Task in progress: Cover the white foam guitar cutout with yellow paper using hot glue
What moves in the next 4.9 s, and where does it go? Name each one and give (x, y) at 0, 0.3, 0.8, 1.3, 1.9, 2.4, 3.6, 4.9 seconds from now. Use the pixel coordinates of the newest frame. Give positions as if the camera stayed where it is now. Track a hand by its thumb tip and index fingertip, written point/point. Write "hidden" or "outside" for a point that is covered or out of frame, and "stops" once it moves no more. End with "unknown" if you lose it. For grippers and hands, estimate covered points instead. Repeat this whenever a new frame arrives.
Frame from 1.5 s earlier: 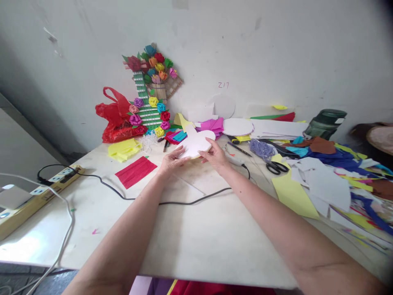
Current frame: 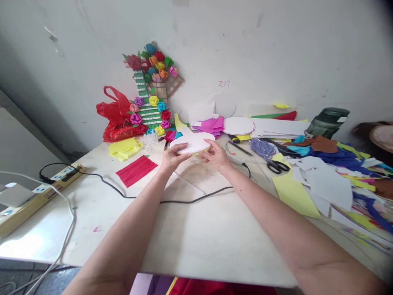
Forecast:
right hand: (200, 153)/(203, 140) (199, 152)/(200, 142) (201, 152)/(215, 141) (203, 151)/(204, 144) (206, 151)/(206, 148) (200, 151)/(201, 149) (201, 150)/(204, 145) (200, 150)/(197, 148)

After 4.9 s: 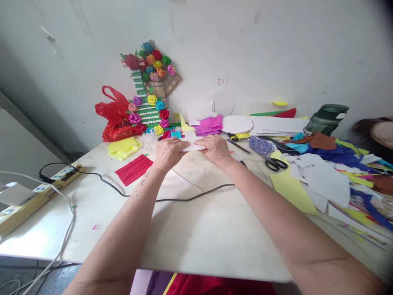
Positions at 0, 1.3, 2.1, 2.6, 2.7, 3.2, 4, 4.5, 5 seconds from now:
yellow and white foam guitar cutout: (193, 143) (191, 144) (173, 122) (148, 112) (143, 112) (185, 128) (187, 128) (179, 126) (165, 123)
translucent hot glue stick: (188, 181) (188, 181) (188, 181) (188, 181) (188, 181) (188, 181) (188, 181) (188, 181) (186, 169)
left hand: (191, 149)/(190, 145) (173, 151)/(186, 144) (166, 138)/(166, 136) (152, 133)/(151, 133) (149, 133)/(146, 132) (180, 142)/(178, 139) (178, 147)/(177, 145) (173, 144)/(170, 141) (165, 141)/(161, 137)
right hand: (198, 148)/(194, 147) (202, 149)/(199, 148) (203, 137)/(204, 120) (202, 150)/(202, 152) (202, 150)/(203, 152) (196, 142)/(197, 144) (200, 144)/(201, 144) (191, 155)/(195, 158) (202, 176)/(197, 174)

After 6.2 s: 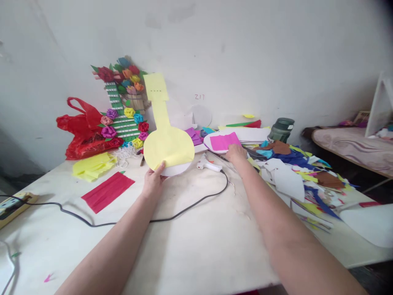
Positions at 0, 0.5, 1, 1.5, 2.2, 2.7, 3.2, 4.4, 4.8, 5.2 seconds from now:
yellow and white foam guitar cutout: (168, 145) (166, 145) (157, 144) (158, 145) (155, 146) (154, 145) (155, 145) (165, 143) (167, 143) (169, 144)
magenta crepe paper piece: (224, 142) (223, 142) (204, 123) (191, 134) (188, 127) (188, 127) (192, 136) stops
plain white foam guitar cutout: (209, 143) (209, 143) (209, 143) (209, 143) (219, 135) (220, 131) (214, 126) (237, 131) stops
left hand: (165, 163)/(163, 159) (164, 163)/(161, 158) (157, 161)/(153, 158) (158, 161)/(155, 159) (155, 161)/(151, 157) (154, 161)/(149, 156) (155, 161)/(150, 157) (162, 159)/(160, 155) (162, 160)/(161, 156) (164, 163)/(162, 157)
right hand: (228, 152)/(229, 150) (229, 147)/(231, 146) (209, 133)/(208, 133) (191, 154)/(184, 151) (187, 144)/(180, 140) (189, 143)/(182, 139) (189, 134)/(178, 125) (192, 149)/(188, 149) (182, 156)/(183, 152) (178, 165)/(184, 158)

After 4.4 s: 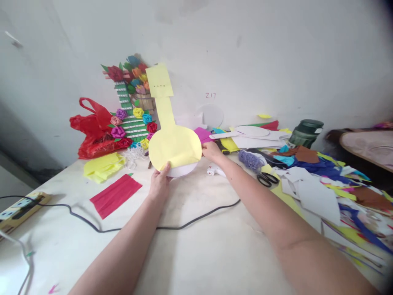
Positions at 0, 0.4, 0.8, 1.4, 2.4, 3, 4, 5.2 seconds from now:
yellow and white foam guitar cutout: (174, 146) (175, 148) (176, 150) (179, 154) (180, 152) (182, 151) (178, 152) (171, 153)
left hand: (170, 164)/(168, 159) (170, 165)/(169, 160) (172, 169)/(170, 162) (177, 172)/(173, 162) (182, 172)/(171, 163) (166, 167)/(171, 166) (175, 171)/(168, 163) (160, 165)/(159, 164)
right hand: (202, 153)/(198, 153) (192, 161)/(193, 156) (187, 172)/(194, 164) (187, 174)/(192, 165) (188, 173)/(193, 164) (192, 169)/(197, 159) (193, 166)/(193, 164) (221, 163)/(224, 165)

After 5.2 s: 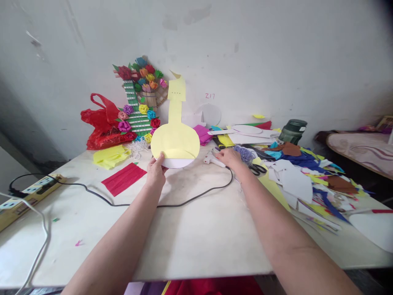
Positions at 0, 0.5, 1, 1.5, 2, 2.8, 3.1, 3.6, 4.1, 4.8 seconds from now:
yellow and white foam guitar cutout: (175, 141) (181, 149) (178, 156) (179, 161) (178, 163) (176, 165) stops
black pen: (218, 150) (222, 152) (222, 145) (194, 152) (172, 163) (168, 164) (157, 160) (160, 158) (161, 156) (162, 156)
left hand: (164, 153)/(163, 152) (167, 157)/(167, 156) (166, 160)/(163, 160) (167, 163)/(164, 165) unknown
right hand: (217, 154)/(219, 157) (228, 157)/(229, 157) (230, 155)/(231, 153) (191, 150)/(190, 151) (178, 164)/(179, 167) (177, 163)/(179, 165) (168, 163)/(169, 165) (167, 164)/(170, 169) (165, 168)/(169, 171) (164, 168)/(168, 171)

